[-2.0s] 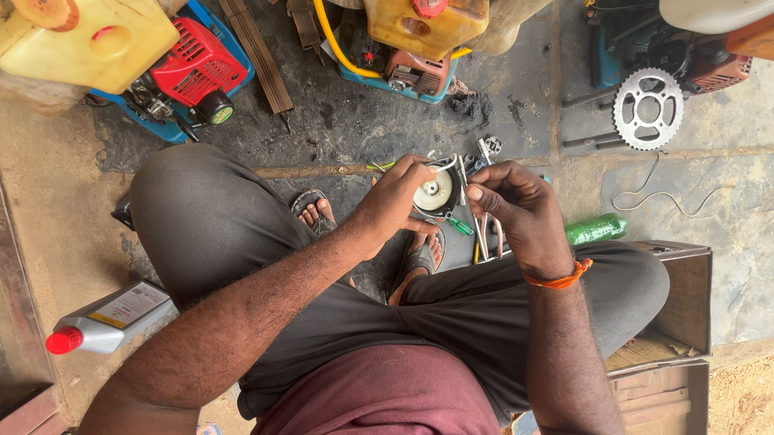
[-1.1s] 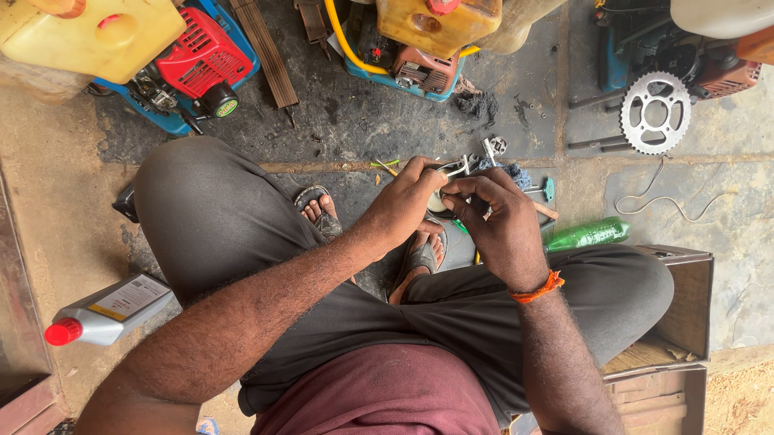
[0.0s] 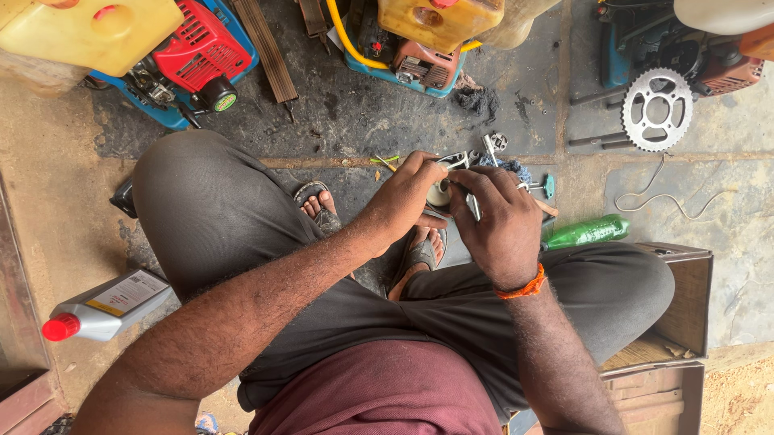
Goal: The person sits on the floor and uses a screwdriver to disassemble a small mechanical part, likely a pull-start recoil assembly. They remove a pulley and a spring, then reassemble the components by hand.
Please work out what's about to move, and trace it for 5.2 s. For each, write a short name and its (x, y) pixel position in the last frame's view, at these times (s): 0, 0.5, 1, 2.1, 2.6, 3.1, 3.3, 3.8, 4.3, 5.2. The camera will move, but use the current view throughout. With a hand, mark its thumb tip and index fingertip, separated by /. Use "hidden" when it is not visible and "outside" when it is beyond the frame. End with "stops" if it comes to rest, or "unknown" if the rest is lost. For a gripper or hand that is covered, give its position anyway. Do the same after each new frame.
black recoil starter housing with white pulley and cord: (441, 188) (440, 188) (440, 188) (440, 188) (441, 186) (441, 184) (441, 183) (440, 186) (431, 155) (425, 131)
long yellow-shafted screwdriver with green handle: (391, 167) (391, 167) (391, 167) (391, 167) (391, 167) (391, 167) (391, 167) (391, 167) (391, 167) (430, 205)
left hand: (436, 169)/(443, 170) (438, 170)/(442, 167) (439, 169)/(442, 167) (442, 168)/(441, 164) (440, 170)/(439, 163) (441, 169)/(439, 162) (443, 171)/(440, 164) (441, 168)/(441, 162) (444, 170)/(432, 132) (435, 150)/(429, 101)
right hand: (451, 191)/(456, 175) (449, 192)/(453, 176) (446, 192)/(452, 178) (447, 193)/(449, 180) (447, 192)/(455, 181) (446, 193)/(456, 185) (445, 193)/(455, 181) (446, 191)/(454, 177) (467, 171)/(468, 159) (448, 230)/(452, 221)

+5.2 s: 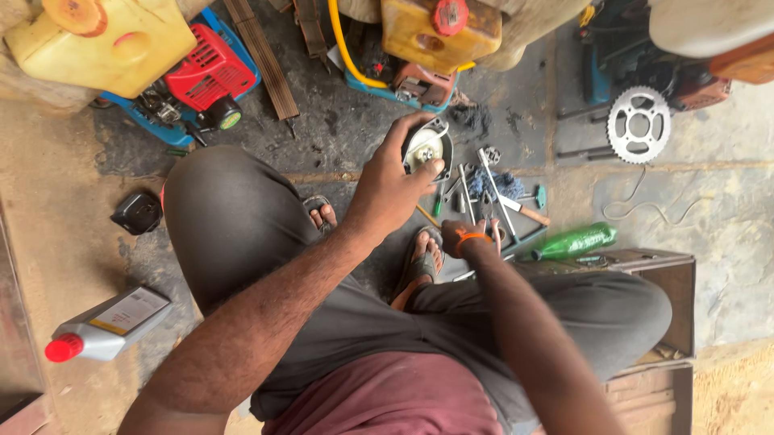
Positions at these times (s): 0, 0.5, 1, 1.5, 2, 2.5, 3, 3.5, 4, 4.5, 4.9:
black recoil starter housing with white pulley and cord: (427, 149) (427, 166) (428, 164) (432, 170) (434, 170) (436, 174) (431, 169) (433, 172) (433, 177) (427, 172) (426, 168)
long yellow-shafted screwdriver with green handle: (429, 217) (561, 253) (545, 276) (530, 265) (523, 279) (526, 295) (525, 275) (524, 288) (527, 291) (537, 277) (544, 279)
left hand: (438, 166)/(431, 120) (441, 185)/(434, 139) (440, 180)/(438, 138) (436, 189)/(439, 148) (431, 188)/(438, 143) (431, 191)/(444, 148) (429, 186)/(440, 144) (427, 192)/(438, 151) (427, 194)/(438, 150) (428, 188)/(435, 147) (423, 186)/(430, 145)
right hand: (445, 241)/(448, 231) (578, 306)/(588, 273) (563, 342)/(574, 300) (566, 340)/(575, 298) (555, 332)/(555, 311) (572, 321)/(542, 327) (553, 327)/(562, 304) (555, 316)/(534, 322) (562, 314)/(535, 327) (561, 347)/(568, 320) (559, 340)/(569, 310)

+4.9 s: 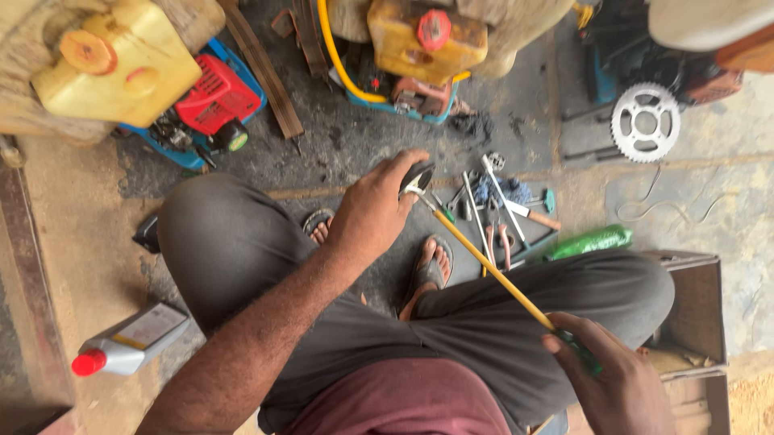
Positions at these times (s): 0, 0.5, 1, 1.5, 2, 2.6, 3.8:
black recoil starter housing with white pulley and cord: (417, 179) (413, 179) (413, 184) (417, 185) (413, 189) (394, 215) (393, 217)
long yellow-shafted screwdriver with green handle: (510, 288) (497, 287) (504, 291) (506, 288) (508, 288) (513, 286) (512, 308)
left hand: (415, 196)/(420, 156) (411, 199)/(418, 155) (413, 199)/(420, 160) (418, 201)/(422, 162) (412, 207)/(417, 161) (397, 229)/(391, 178) (397, 229)/(395, 180)
right hand: (556, 348)/(567, 317) (547, 326)/(526, 328) (555, 327)/(532, 325) (539, 343)/(537, 320) (556, 352)/(565, 322) (558, 357)/(568, 325) (586, 387)/(586, 343)

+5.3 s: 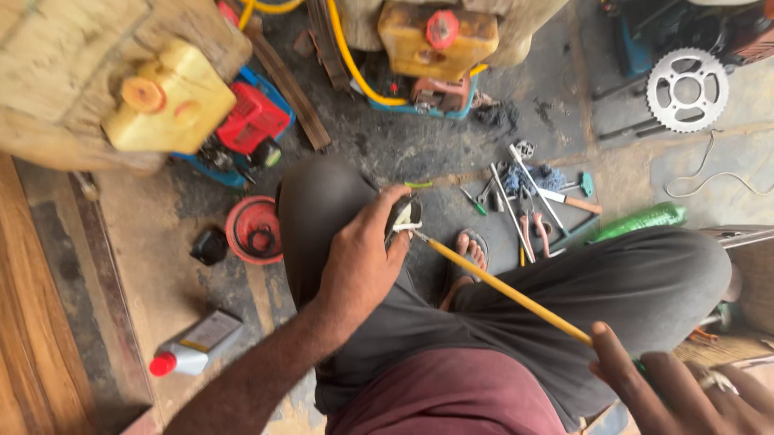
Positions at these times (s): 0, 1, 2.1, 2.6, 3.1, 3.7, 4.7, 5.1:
black recoil starter housing with white pulley and cord: (403, 217) (421, 251) (395, 222) (434, 187) (428, 184) (416, 182) (425, 190) (431, 185)
long yellow-shafted screwdriver with green handle: (532, 307) (377, 424) (616, 285) (473, 256) (473, 256) hidden hidden hidden
left hand: (409, 233)/(404, 185) (432, 280)/(436, 229) (411, 228)/(407, 195) (429, 178)/(446, 158) (409, 157)/(435, 155) (428, 175)/(427, 154) (425, 186)/(428, 156) (431, 194)/(432, 154)
right hand: (604, 373)/(606, 334) (703, 243)/(708, 219) (765, 175)/(737, 173) (464, 180)/(478, 186) (475, 151)/(477, 138) (433, 206)/(435, 192) (438, 200)/(442, 179) (440, 195)/(451, 197)

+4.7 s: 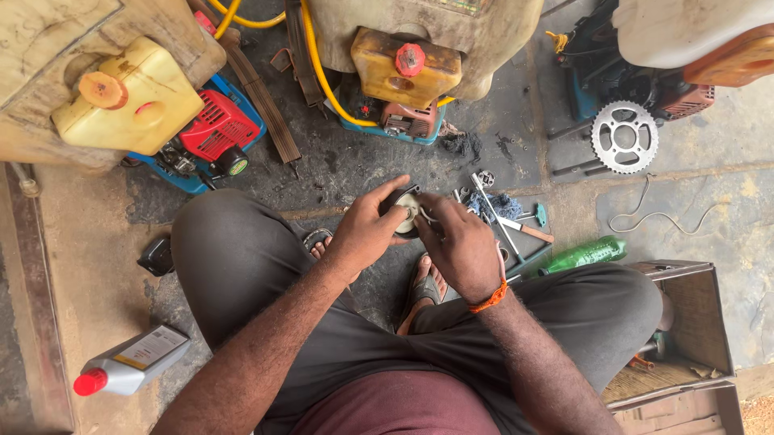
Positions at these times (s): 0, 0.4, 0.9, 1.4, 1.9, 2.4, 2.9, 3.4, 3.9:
black recoil starter housing with white pulley and cord: (405, 213) (411, 208) (413, 219) (408, 234) (416, 229) (431, 226) (424, 235) (421, 236) (425, 246)
left hand: (405, 209)/(407, 180) (410, 216)/(412, 178) (410, 202)/(417, 195) (410, 225)/(417, 212) (416, 229)/(424, 211) (430, 238)/(437, 204) (426, 220)/(432, 218) (423, 216)/(430, 213) (429, 222)/(436, 223)
right hand: (417, 222)/(421, 202) (419, 218)/(428, 220) (419, 247)/(413, 226) (425, 263)/(423, 246) (426, 238)/(439, 242) (432, 243)/(444, 230) (432, 268)/(416, 247) (416, 251)/(437, 229) (437, 252)/(422, 235)

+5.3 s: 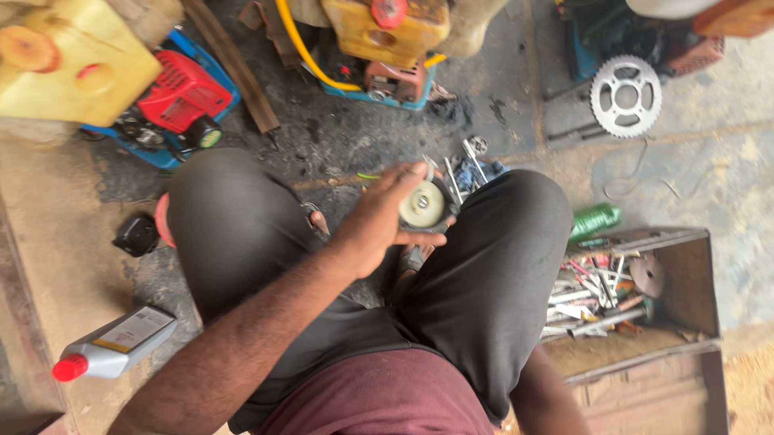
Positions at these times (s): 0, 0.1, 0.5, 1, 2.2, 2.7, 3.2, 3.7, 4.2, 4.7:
black recoil starter housing with white pulley and cord: (424, 204) (434, 208) (443, 221) (454, 220) (456, 220) (456, 220) (452, 216) (452, 219) (440, 219) (431, 220)
long yellow-shafted screwdriver with green handle: hidden hidden (688, 207) (625, 279) (594, 277) (594, 265) (591, 266) (591, 263) (582, 275) (523, 311)
left hand: (416, 170)/(434, 172) (422, 173)/(442, 176) (450, 244)/(453, 196) (467, 236)/(463, 197) (468, 231)/(464, 195) (470, 230)/(465, 195) (463, 229)/(460, 195) (462, 229)/(461, 195) (460, 233)/(456, 202) (448, 229)/(443, 203)
right hand: (523, 241)/(523, 233) (519, 239)/(518, 235) (661, 228)/(654, 219) (695, 298)/(701, 285) (639, 293)/(660, 281) (671, 317)/(664, 268) (713, 329)/(705, 271) (731, 332)/(727, 272) (716, 351)/(726, 288) (690, 356)/(716, 299)

